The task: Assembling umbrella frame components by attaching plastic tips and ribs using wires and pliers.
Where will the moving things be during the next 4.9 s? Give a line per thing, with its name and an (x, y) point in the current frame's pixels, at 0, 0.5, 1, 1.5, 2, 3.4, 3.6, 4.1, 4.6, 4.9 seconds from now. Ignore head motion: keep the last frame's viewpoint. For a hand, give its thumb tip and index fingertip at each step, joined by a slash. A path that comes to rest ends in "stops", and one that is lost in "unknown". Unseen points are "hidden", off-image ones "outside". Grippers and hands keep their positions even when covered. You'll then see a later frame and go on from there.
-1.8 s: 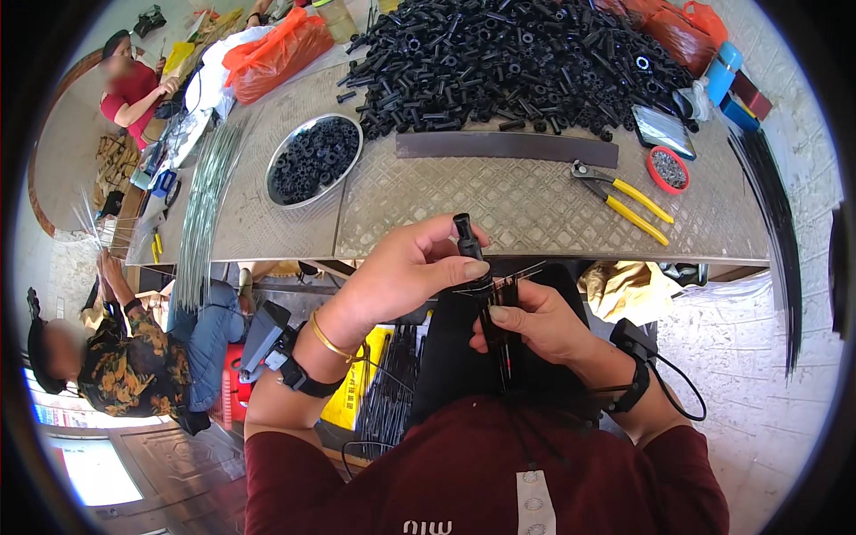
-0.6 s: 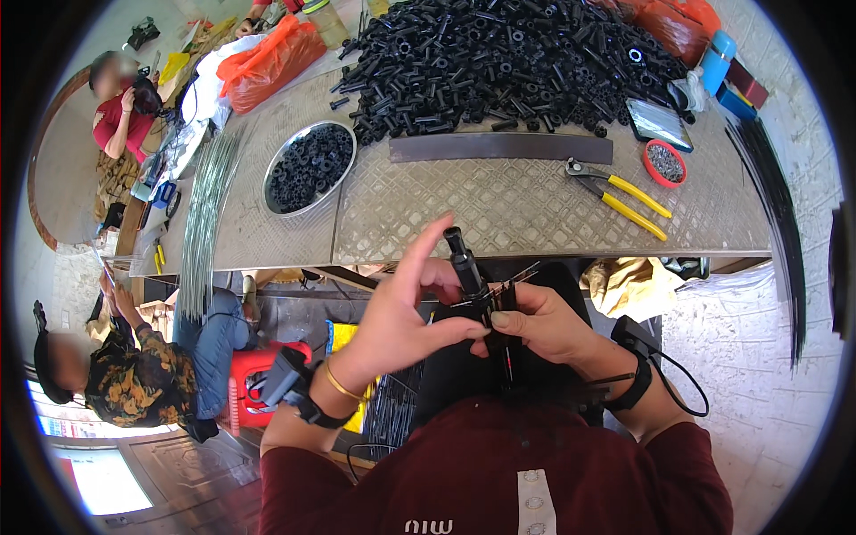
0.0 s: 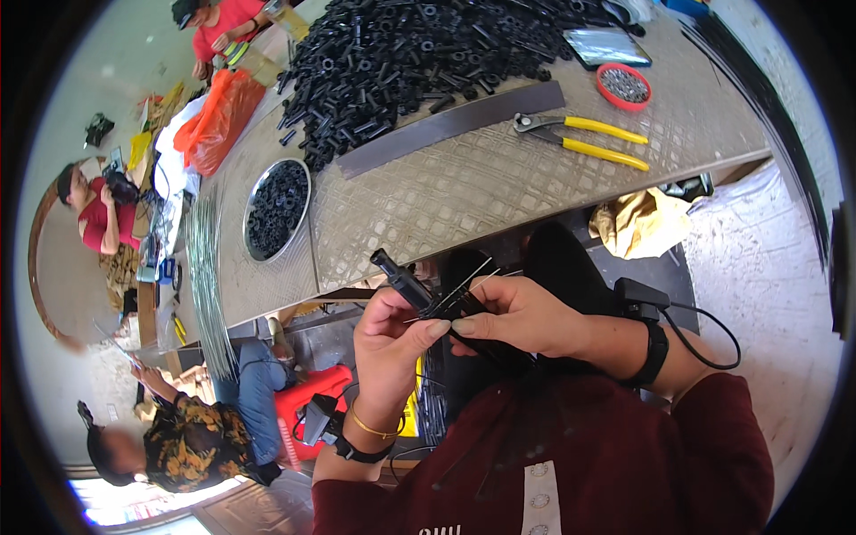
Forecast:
black umbrella rib bundle with plastic runner: (461, 328) (463, 335) (462, 323) (438, 330) (438, 337) (440, 315) (436, 313) (407, 310) (396, 311) (398, 310)
left hand: (443, 325)/(420, 297) (460, 344)/(448, 303) (459, 331)/(425, 279) (448, 313)/(432, 299) (453, 330)/(435, 305) (438, 309)/(427, 273) (424, 307)/(425, 269) (445, 313)/(415, 286) (435, 313)/(415, 297) (435, 307)/(416, 299)
right hand: (460, 326)/(457, 323) (478, 345)/(468, 345) (475, 338)/(438, 306) (447, 334)/(427, 290) (461, 348)/(460, 327) (444, 319)/(459, 308) (439, 321)/(455, 305) (423, 325)/(445, 309) (438, 325)/(444, 322) (441, 323)/(454, 314)

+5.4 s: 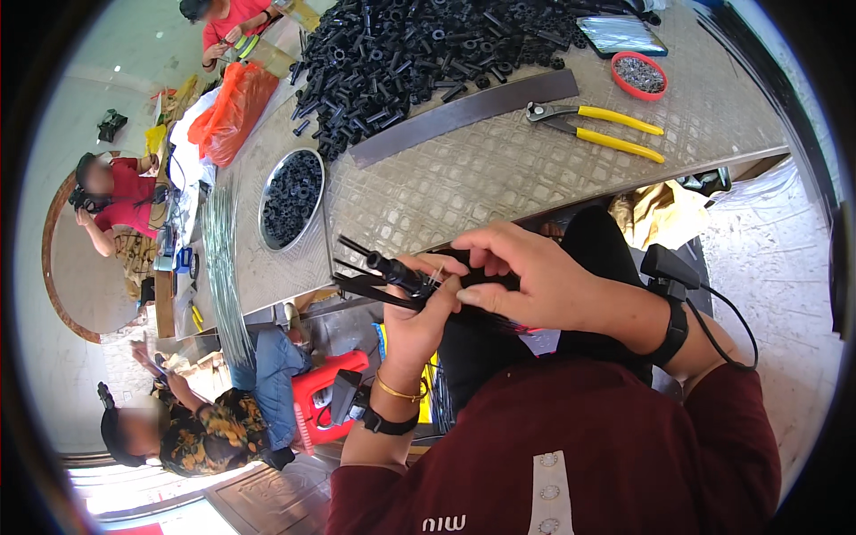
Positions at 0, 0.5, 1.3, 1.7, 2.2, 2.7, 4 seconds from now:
black umbrella rib bundle with plastic runner: (420, 289) (435, 286) (451, 267) (486, 265) (454, 264) (479, 285) (497, 313)
yellow-handled pliers: (590, 126) (590, 126) (590, 126) (590, 126) (585, 115) (573, 240) (583, 338)
left hand: (456, 287)/(438, 275) (475, 293)/(451, 276) (491, 271)/(482, 262) (517, 275)/(514, 262) (490, 276)/(472, 266) (516, 300)/(501, 290) (534, 347)/(532, 285)
right hand: (474, 299)/(466, 251) (479, 293)/(471, 269) (490, 273)/(485, 253) (521, 254)/(535, 250) (602, 135)/(609, 119) (619, 230)/(603, 216) (627, 341)/(595, 377)

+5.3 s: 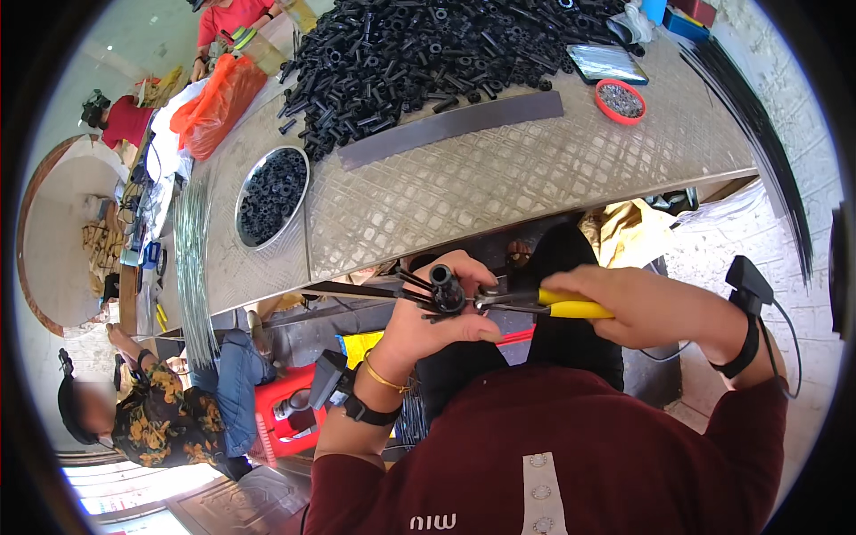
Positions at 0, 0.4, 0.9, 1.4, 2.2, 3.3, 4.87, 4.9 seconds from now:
black umbrella rib bundle with plastic runner: (447, 297) (471, 313) (459, 316) (457, 315) (446, 299) (413, 277) (411, 297) (412, 294)
yellow-handled pliers: (542, 302) (553, 343) (548, 331) (548, 327) (540, 323) (500, 275) (512, 298) (509, 290)
left hand: (499, 337)/(487, 285) (512, 369)/(513, 301) (510, 356)/(513, 305) (505, 356)/(508, 308) (499, 346)/(500, 300) (385, 300)/(453, 256) (477, 329)/(458, 287) (475, 327)/(455, 285)
right hand: (589, 304)/(553, 259) (577, 343)/(582, 373) (581, 338)/(580, 358) (578, 333)/(578, 356) (560, 338)/(554, 363) (534, 306)/(514, 268) (585, 342)/(533, 288) (581, 338)/(530, 286)

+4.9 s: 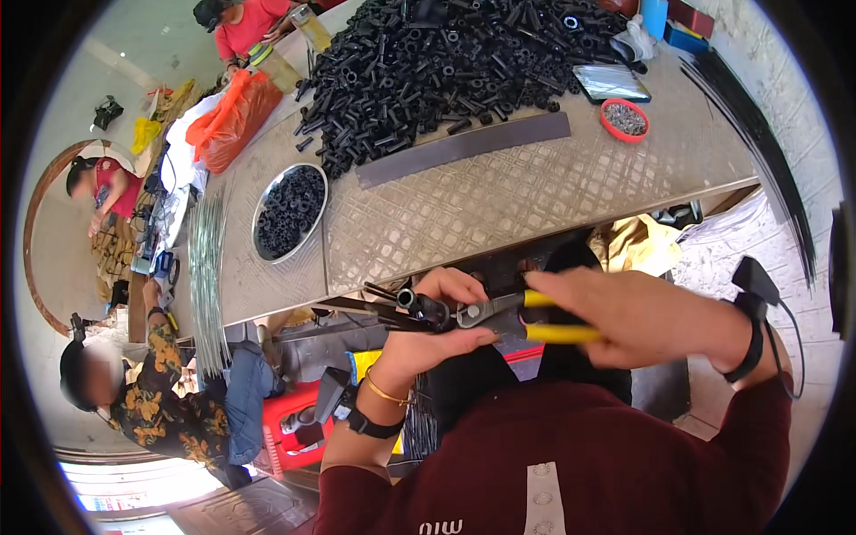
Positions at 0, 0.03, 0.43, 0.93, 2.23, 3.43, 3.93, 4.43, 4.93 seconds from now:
black umbrella rib bundle with plastic runner: (428, 313) (429, 310) (445, 346) (431, 299) (441, 299) (425, 279) (440, 262) (401, 246) (412, 231)
yellow-handled pliers: (524, 314) (522, 307) (538, 364) (513, 334) (523, 344) (521, 297) (525, 281) (620, 111) (629, 108)
left hand: (490, 344)/(473, 304) (488, 342)/(470, 302) (495, 377)/(485, 324) (413, 321)/(463, 292) (443, 323)/(489, 300) (407, 286)/(465, 262) (438, 262)/(476, 260) (365, 240)/(424, 217) (411, 230)/(445, 221)
right hand: (592, 356)/(543, 305) (589, 353)/(541, 303) (587, 388)/(541, 389) (542, 370)/(505, 332) (548, 350)/(546, 378) (562, 322)/(555, 306) (570, 292)/(559, 282) (632, 131)/(628, 121) (652, 133)/(641, 114)

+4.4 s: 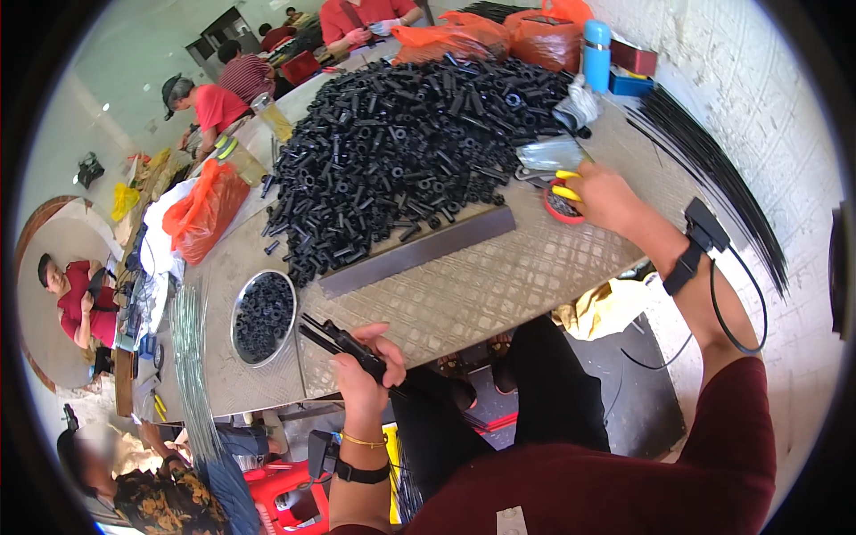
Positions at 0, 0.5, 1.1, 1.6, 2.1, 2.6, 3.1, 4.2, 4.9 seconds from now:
black umbrella rib bundle with plastic runner: (364, 358) (373, 341) (425, 372) (472, 355) (457, 355) (463, 376) (424, 396) (422, 404) (399, 419)
yellow-handled pliers: (562, 185) (565, 182) (489, 311) (487, 331) (466, 314) (449, 329) (446, 371) (444, 391) (468, 408)
left hand: (331, 358)/(382, 327) (372, 342)/(402, 328) (416, 400)/(460, 327) (486, 381)/(496, 345) (474, 377)/(472, 322) (479, 391)/(466, 355) (410, 417)/(424, 344) (448, 431)/(429, 351) (452, 443)/(421, 396)
right hand: (575, 203)/(571, 193) (595, 201)/(582, 184) (514, 318)/(506, 322) (503, 326)/(487, 332) (472, 308)/(474, 315) (458, 329)/(455, 329) (455, 384)/(453, 389) (456, 409)/(442, 382) (511, 404)/(496, 388)

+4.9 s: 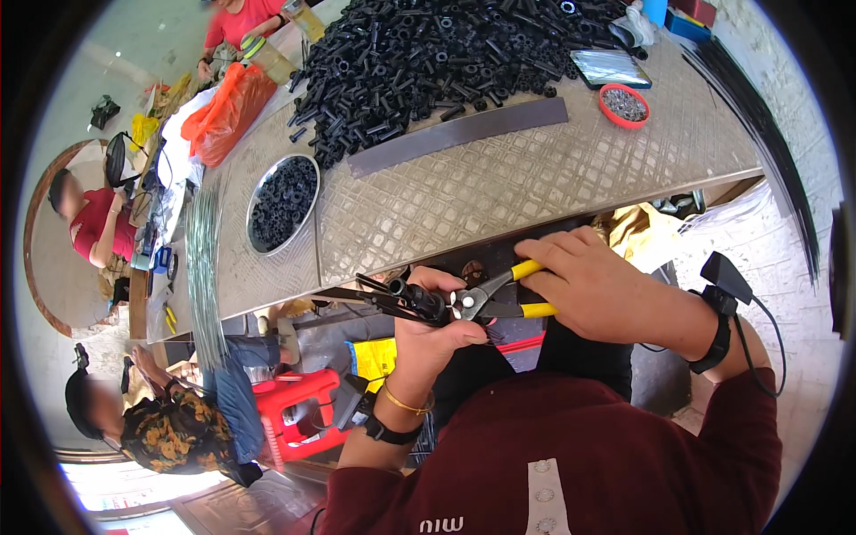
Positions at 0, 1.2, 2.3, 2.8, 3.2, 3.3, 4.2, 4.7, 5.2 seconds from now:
black umbrella rib bundle with plastic runner: (424, 305) (416, 302) (373, 331) (581, 311) (490, 326) (494, 357) (451, 314) (458, 306) (462, 313)
yellow-handled pliers: (511, 292) (496, 291) (564, 178) stops
small black plastic ring: hidden hidden hidden hidden hidden hidden hidden (283, 229) (300, 214)
left hand: (484, 339)/(452, 283) (474, 312)/(443, 283) (150, 340)/(171, 326) (489, 348)/(491, 325) (484, 350)/(474, 332) (476, 362)/(471, 344) (434, 332)/(416, 305) (290, 232)/(282, 225) (306, 226)/(301, 208)
right hand: (552, 304)/(537, 283) (531, 307)/(522, 286) (535, 440)/(501, 401) (533, 323)/(556, 307) (486, 352)/(498, 326) (497, 334)/(505, 338) (462, 321)/(454, 323) (456, 316)/(449, 319) (454, 326)/(448, 323)

